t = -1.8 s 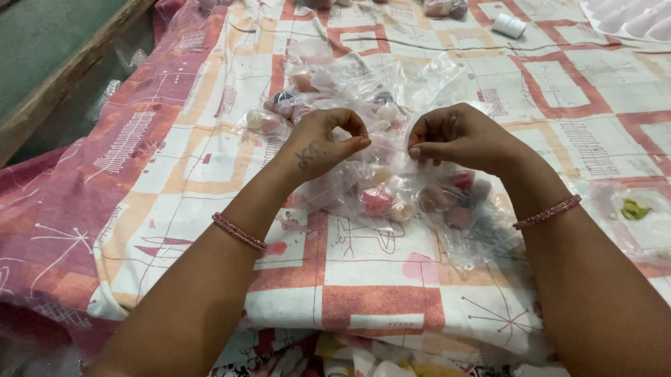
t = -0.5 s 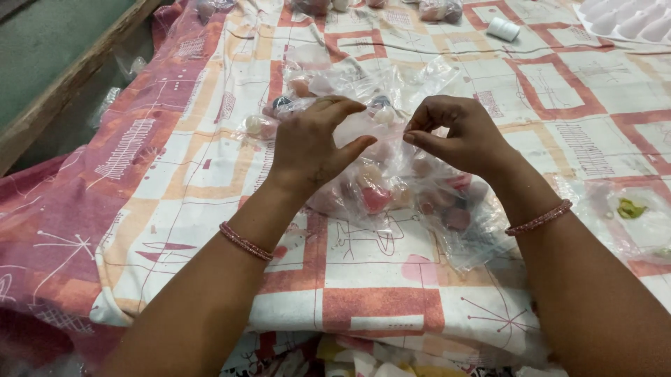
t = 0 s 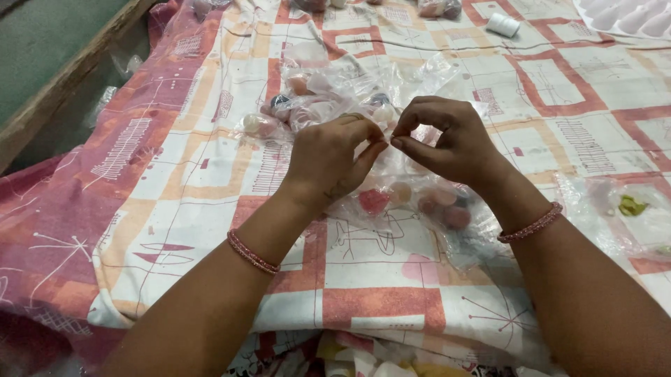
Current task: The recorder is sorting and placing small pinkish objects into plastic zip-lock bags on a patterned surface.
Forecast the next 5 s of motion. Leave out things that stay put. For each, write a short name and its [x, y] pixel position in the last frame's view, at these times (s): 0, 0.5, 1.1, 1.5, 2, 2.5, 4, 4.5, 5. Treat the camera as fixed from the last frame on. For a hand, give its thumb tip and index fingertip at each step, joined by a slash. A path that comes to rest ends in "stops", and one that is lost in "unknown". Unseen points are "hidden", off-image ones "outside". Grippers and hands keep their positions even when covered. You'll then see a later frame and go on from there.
zip bag with red and cream pieces: [380, 186] [383, 182] [386, 182] [385, 187] [384, 185] [375, 177] [362, 149] hidden hidden
left hand: [386, 143]/[377, 138] [368, 147]/[359, 145] [361, 150]/[358, 147] [367, 150]/[361, 147] [365, 147]/[353, 142] [346, 146]/[343, 142] [335, 120]/[328, 117] unknown
right hand: [393, 141]/[400, 137] [415, 133]/[418, 130] [410, 136]/[412, 126] [393, 149]/[397, 142] [405, 144]/[416, 135] [426, 135]/[429, 130] [435, 137]/[428, 132] [439, 139]/[432, 132] [444, 144]/[428, 128]

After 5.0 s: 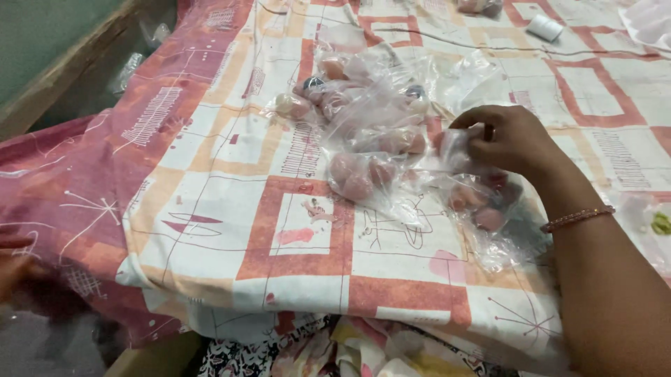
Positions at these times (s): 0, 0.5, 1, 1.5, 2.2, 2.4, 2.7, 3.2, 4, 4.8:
zip bag with several pink pieces: [459, 149] [459, 148] [453, 142] [505, 148] [455, 122] [456, 149] [457, 153] [430, 142] [429, 146] [433, 152]
small round pink piece: hidden hidden hidden [559, 73] hidden hidden hidden [504, 114] hidden hidden
left hand: [43, 243]/[48, 232] [391, 156]/[388, 139] [416, 134]/[405, 119] [418, 140]/[411, 124] [430, 125]/[423, 79] [437, 147]/[437, 86] [427, 131]/[430, 119] [396, 93]/[403, 94] [407, 106]/[402, 101] [425, 114]/[421, 105]
right hand: [475, 143]/[459, 124] [483, 145]/[477, 137] [455, 147]/[446, 122] [567, 59]/[562, 47] [502, 96]/[490, 89] [479, 114]/[465, 108] [495, 112]/[478, 109] [497, 82]/[482, 94] [477, 97]/[474, 93] [458, 111]/[453, 102]

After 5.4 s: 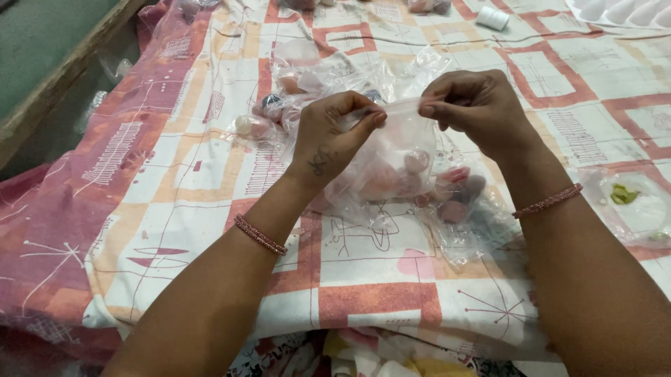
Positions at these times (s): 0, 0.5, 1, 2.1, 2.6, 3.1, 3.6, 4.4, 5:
zip bag with several pink pieces: [392, 157] [375, 144] [351, 125] outside hidden hidden hidden hidden hidden
zip bag with round pink pieces: [344, 199] [344, 199] [344, 199] [344, 199] [348, 186] [340, 151] [346, 147] [358, 167] [358, 168]
left hand: [384, 118]/[376, 113] [350, 107]/[340, 111] [335, 98]/[322, 98] outside [342, 194]/[346, 159] [348, 135]/[347, 132] [337, 120]/[331, 124] [330, 123]/[328, 124] [336, 126]/[332, 124]
right hand: [424, 111]/[424, 107] [440, 102]/[444, 105] [404, 159]/[409, 153] [412, 152]/[419, 145] [405, 157]/[412, 152] [403, 133]/[403, 131] [385, 157]/[390, 153] [404, 119]/[406, 123] [392, 132]/[395, 133]

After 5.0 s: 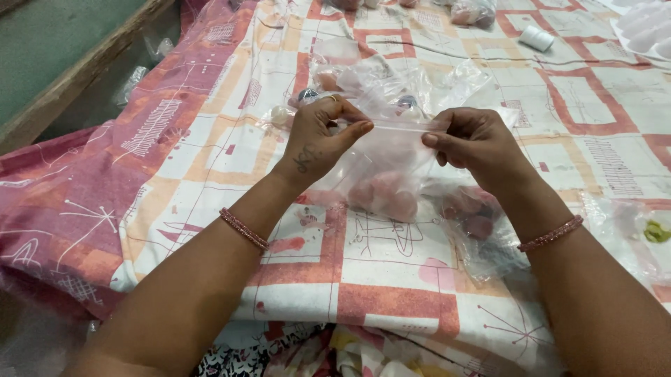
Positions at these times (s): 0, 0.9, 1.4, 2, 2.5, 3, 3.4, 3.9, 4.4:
zip bag with round pink pieces: [388, 173] [386, 176] [169, 198] hidden hidden hidden hidden hidden hidden
zip bag with pink, cream and dark pieces: [379, 151] [379, 151] [379, 151] [379, 151] [384, 147] [362, 181] stops
frosted zip bag with pink teardrop piece: hidden hidden hidden hidden hidden hidden [371, 87] [406, 139] [407, 155]
left hand: [371, 127]/[367, 125] [377, 133]/[372, 128] [189, 123]/[178, 91] [113, 178]/[102, 126] [390, 143]/[385, 114] [382, 112]/[361, 107] [362, 78]/[359, 76] [401, 113]/[389, 109] [389, 173]/[393, 125]
right hand: [428, 139]/[432, 140] [428, 134]/[420, 136] [418, 158]/[412, 144] [422, 155]/[417, 138] [427, 164]/[420, 146] [430, 156]/[429, 149] [433, 157]/[430, 146] [439, 153]/[438, 134] [427, 136]/[444, 109]

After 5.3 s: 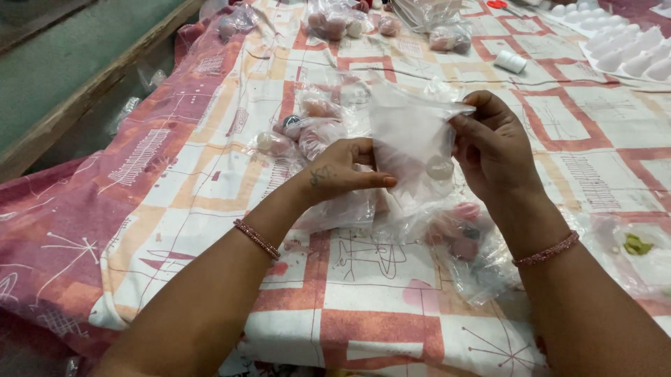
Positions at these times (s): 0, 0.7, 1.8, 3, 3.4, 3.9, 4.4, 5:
frosted zip bag with pink teardrop piece: [413, 147] [417, 143] [398, 176] [404, 215] stops
small round pink piece: hidden [516, 139] hidden [484, 134] [423, 154] [418, 169] [417, 201] [413, 204]
left hand: [394, 184]/[398, 160] [389, 153]/[388, 139] [374, 174]/[381, 136] [392, 172]/[390, 163] [390, 167]/[390, 157] [389, 165]/[393, 155] [387, 165]/[388, 156] [394, 185]/[394, 180]
right hand: [459, 118]/[465, 106] [508, 95]/[506, 97] [432, 165]/[425, 148] [492, 125]/[491, 113] [431, 153]/[417, 137] [422, 154]/[405, 166] [417, 176]/[409, 182] [430, 184]/[421, 171]

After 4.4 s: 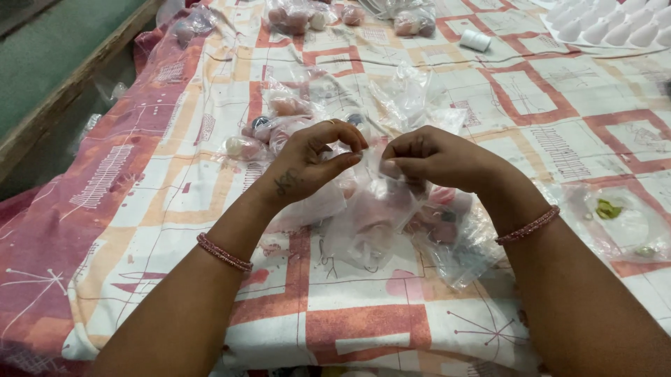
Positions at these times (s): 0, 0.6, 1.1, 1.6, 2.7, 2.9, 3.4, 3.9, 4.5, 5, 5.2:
frosted zip bag with pink teardrop piece: [373, 212] [376, 211] [390, 204] [395, 169] [378, 198] [377, 188] [373, 178] [366, 155] [323, 114] [310, 102] [312, 100]
small round pink piece: [392, 193] [388, 196] [404, 203] [422, 180] [402, 220] [394, 224] [390, 194] [388, 172] [360, 128] [349, 115] [353, 115]
left hand: [358, 160]/[358, 151] [369, 179]/[369, 174] [367, 179]/[369, 174] [349, 151]/[349, 143] [346, 170]/[347, 127] [342, 165]/[342, 124] [341, 163]/[345, 145] [353, 148]/[364, 162] [302, 111]/[332, 116] [286, 101]/[322, 104] [285, 99]/[322, 102]
right hand: [391, 167]/[384, 174] [400, 175]/[391, 163] [431, 130]/[413, 140] [432, 152]/[418, 119] [415, 149]/[398, 128] [414, 151]/[395, 127] [404, 128]/[399, 110] [413, 105]/[410, 94] [381, 148]/[379, 145] [392, 135]/[390, 139] [398, 135]/[394, 141]

